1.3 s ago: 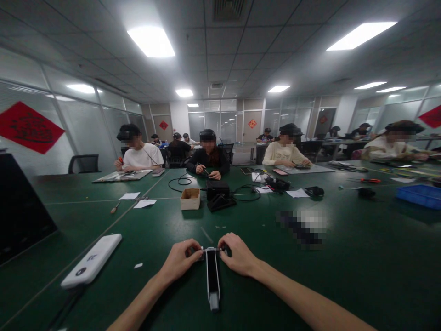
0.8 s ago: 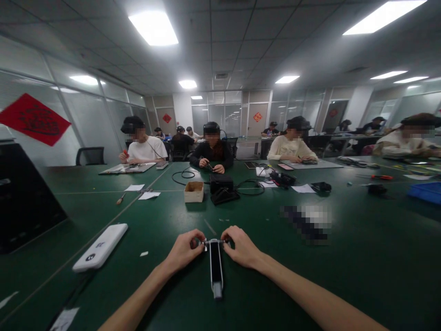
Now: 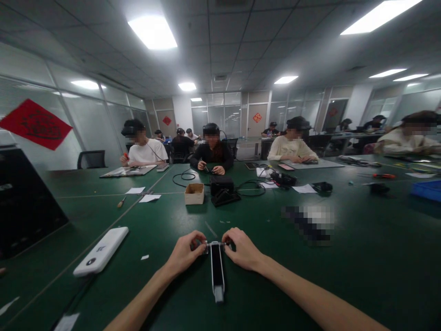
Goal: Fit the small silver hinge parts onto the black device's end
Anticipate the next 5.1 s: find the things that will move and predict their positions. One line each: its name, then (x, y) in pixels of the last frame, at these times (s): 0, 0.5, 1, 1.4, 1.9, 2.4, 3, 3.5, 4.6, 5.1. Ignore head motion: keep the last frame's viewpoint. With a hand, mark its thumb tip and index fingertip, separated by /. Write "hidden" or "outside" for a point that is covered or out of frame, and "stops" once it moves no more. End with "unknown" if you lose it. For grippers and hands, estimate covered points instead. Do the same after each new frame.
long black device with white casing: (217, 269) (217, 269) (217, 269) (217, 269) (217, 270) (216, 269) (216, 269) (217, 272) (265, 216) (264, 216)
small silver hinge parts: (207, 247) (207, 246) (206, 246) (205, 250) (205, 250) (205, 250) (204, 250) (204, 250) (251, 207) (250, 207)
right hand: (227, 246)/(223, 244) (226, 246)/(223, 243) (226, 246)/(223, 243) (226, 246)/(223, 243) (227, 247)/(222, 243) (226, 246)/(222, 243) (221, 249)/(220, 249) (210, 260)/(213, 250) (259, 211)/(263, 210) (255, 209)/(250, 204)

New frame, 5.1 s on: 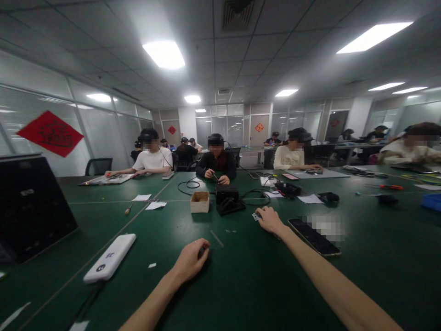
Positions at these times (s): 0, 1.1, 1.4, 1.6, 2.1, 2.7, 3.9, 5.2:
right hand: (261, 218)/(256, 214) (261, 219)/(256, 215) (262, 220)/(256, 214) (262, 219)/(255, 211) (263, 220)/(256, 214) (262, 220)/(255, 213) (262, 218)/(268, 214) (263, 217)/(268, 207)

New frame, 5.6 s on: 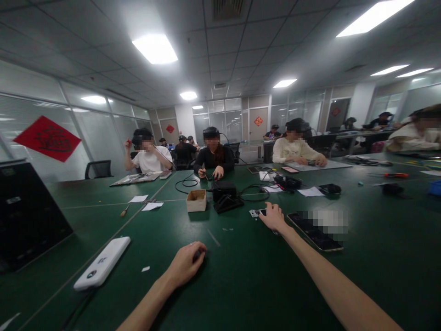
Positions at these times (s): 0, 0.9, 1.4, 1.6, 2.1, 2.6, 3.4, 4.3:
right hand: (261, 213)/(266, 203) (260, 214)/(266, 204) (261, 214)/(265, 204) (261, 214)/(265, 204) (260, 214)/(264, 204) (261, 214)/(263, 204) (260, 210)/(267, 201) (263, 215)/(268, 213)

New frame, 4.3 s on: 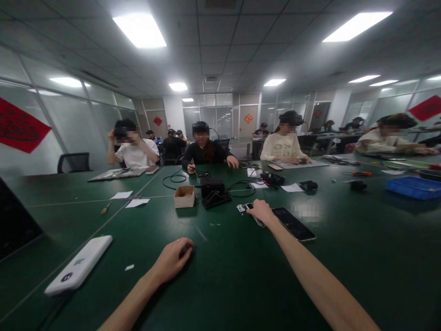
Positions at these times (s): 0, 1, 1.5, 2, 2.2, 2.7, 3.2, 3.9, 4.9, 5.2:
long black device with white casing: (256, 215) (255, 214) (257, 207) (256, 208) (256, 208) (256, 206) (256, 208) (258, 212) (263, 213) (264, 213)
right hand: (248, 211)/(253, 209) (248, 211)/(252, 208) (252, 209)/(254, 202) (254, 210)/(254, 201) (254, 210)/(255, 201) (255, 209)/(254, 201) (255, 210)/(253, 202) (249, 205)/(254, 208) (255, 199)/(254, 208) (256, 199)/(255, 209)

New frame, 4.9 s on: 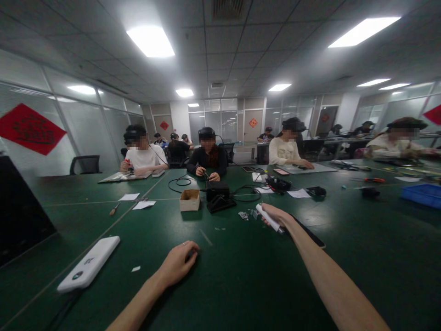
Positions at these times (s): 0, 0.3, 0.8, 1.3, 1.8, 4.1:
long black device with white casing: (269, 219) (270, 218) (270, 218) (224, 266) (215, 274) (215, 274)
right hand: (261, 204)/(260, 213) (262, 204)/(260, 214) (261, 205)/(261, 214) (214, 256)/(223, 258) (264, 221)/(267, 225) (284, 218)/(294, 219)

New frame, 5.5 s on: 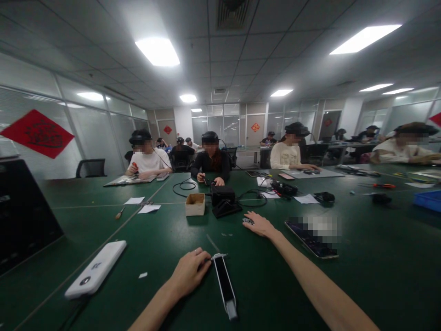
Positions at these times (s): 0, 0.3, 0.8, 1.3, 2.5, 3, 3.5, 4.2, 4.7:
small silver hinge parts: (248, 222) (246, 233) (249, 242) stops
right hand: (243, 223)/(245, 215) (241, 238)/(241, 224) (250, 229)/(252, 220) (262, 233)/(256, 229) (261, 229)/(259, 231) (264, 234)/(264, 234) (263, 235)/(264, 234) (235, 252)/(230, 251) (230, 256)/(224, 257)

